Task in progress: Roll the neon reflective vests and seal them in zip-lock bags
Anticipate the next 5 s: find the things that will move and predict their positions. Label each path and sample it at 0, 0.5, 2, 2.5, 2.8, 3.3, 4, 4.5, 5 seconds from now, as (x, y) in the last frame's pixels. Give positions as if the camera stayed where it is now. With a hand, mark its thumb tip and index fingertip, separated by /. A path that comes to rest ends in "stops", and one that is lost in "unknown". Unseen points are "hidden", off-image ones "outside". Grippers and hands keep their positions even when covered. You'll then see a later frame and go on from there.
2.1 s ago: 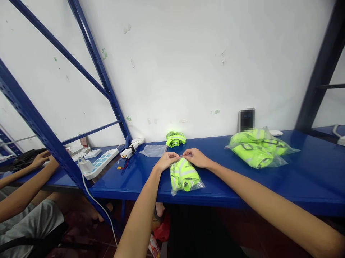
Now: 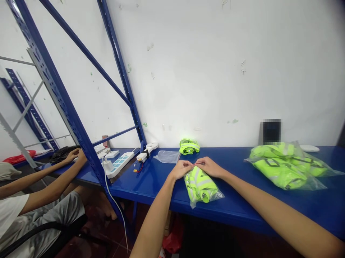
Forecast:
neon vest in zip-lock bag: (202, 186) (202, 186) (203, 173) (232, 147) stops
neon reflective vest: (189, 146) (189, 146) (189, 146) (189, 146) (189, 146) (187, 147) (198, 159) (199, 155) (202, 158)
left hand: (196, 166)/(194, 169) (196, 167)/(194, 169) (188, 156)/(185, 164) (186, 156)/(187, 162) (188, 157)/(190, 161) (190, 160)/(194, 161) (195, 170)/(193, 157) (196, 167)/(191, 161) (186, 164)/(185, 155)
right hand: (195, 165)/(195, 169) (195, 166)/(195, 170) (204, 155)/(209, 159) (230, 148)/(226, 149) (220, 149)/(219, 148) (192, 153)/(189, 142) (197, 163)/(198, 162) (207, 144)/(199, 150) (211, 148)/(214, 141)

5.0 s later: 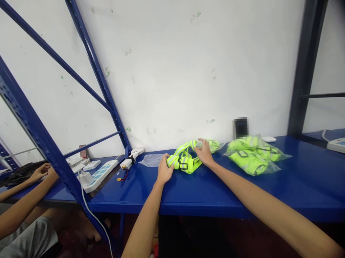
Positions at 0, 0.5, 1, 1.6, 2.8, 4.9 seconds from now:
neon reflective vest: (186, 158) (182, 160) (179, 157) (178, 157) (177, 161) (179, 157)
left hand: (172, 166)/(171, 157) (172, 160)/(173, 157) (171, 161)/(172, 157) (171, 163)/(167, 152) (166, 156)/(167, 154) (176, 154)/(177, 150)
right hand: (194, 147)/(197, 140) (183, 169)/(181, 161) (182, 167)/(181, 155) (183, 159)/(183, 156) (182, 152)/(180, 155) (184, 150)/(181, 144)

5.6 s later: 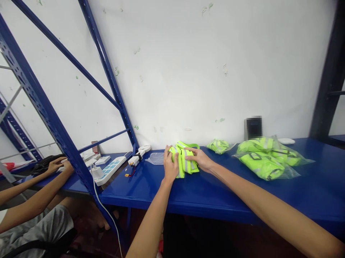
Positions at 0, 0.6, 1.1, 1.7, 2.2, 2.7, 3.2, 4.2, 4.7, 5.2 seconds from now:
left hand: (177, 154)/(178, 154) (182, 160)/(178, 155) (183, 162)/(177, 150) (177, 163)/(174, 151) (177, 155)/(172, 149) (185, 159)/(173, 148) (186, 161)/(179, 149) (181, 156)/(177, 150) (183, 160)/(179, 150) (189, 162)/(183, 150)
right hand: (184, 158)/(182, 148) (185, 152)/(186, 146) (189, 149)/(188, 142) (185, 163)/(183, 146) (188, 162)/(184, 146) (187, 160)/(183, 146) (192, 150)/(186, 145) (188, 156)/(185, 152) (187, 153)/(183, 145) (188, 151)/(185, 142)

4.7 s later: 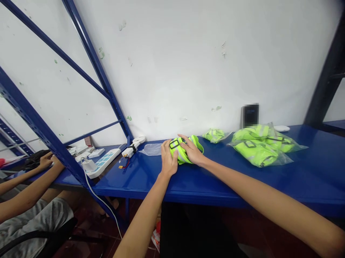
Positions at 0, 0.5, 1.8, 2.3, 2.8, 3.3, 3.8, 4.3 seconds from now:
neon reflective vest: (183, 150) (183, 147) (179, 153) (178, 155) (183, 151) (180, 154) (175, 151) (178, 153)
left hand: (177, 150)/(173, 140) (182, 152)/(176, 140) (171, 144)/(177, 144) (171, 144)/(180, 145) (176, 147)/(179, 146) (182, 152)/(181, 145) (176, 149)/(171, 144) (179, 151)/(174, 142)
right hand: (181, 143)/(177, 135) (181, 140)/(178, 132) (183, 160)/(176, 145) (176, 164)/(171, 144) (184, 156)/(179, 144) (183, 159)/(174, 142) (186, 160)/(179, 143) (190, 154)/(187, 152)

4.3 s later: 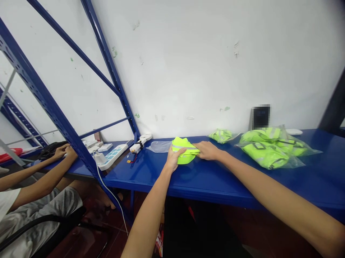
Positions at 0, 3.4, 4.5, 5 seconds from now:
neon reflective vest: (184, 150) (192, 158) (189, 150) (192, 149)
right hand: (197, 152)/(194, 151) (187, 152)/(190, 151) (186, 146)/(190, 139) (189, 144)/(195, 139)

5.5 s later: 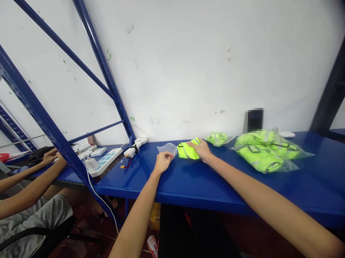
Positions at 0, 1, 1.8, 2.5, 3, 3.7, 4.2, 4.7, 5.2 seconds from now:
neon reflective vest: (189, 150) (188, 152) (191, 149) (192, 149) (189, 151) (184, 154) (184, 154) (185, 154) (183, 156)
clear zip-lock bag: (167, 149) (171, 149) (162, 148) (165, 149) (165, 156) (165, 158) stops
left hand: (171, 157)/(174, 157) (168, 158)/(177, 159) (179, 156)/(182, 152) (181, 160)/(184, 146) (188, 166)/(180, 146) (187, 166)/(179, 147) (188, 165)/(179, 147) (189, 169)/(180, 146) (187, 166)/(180, 147)

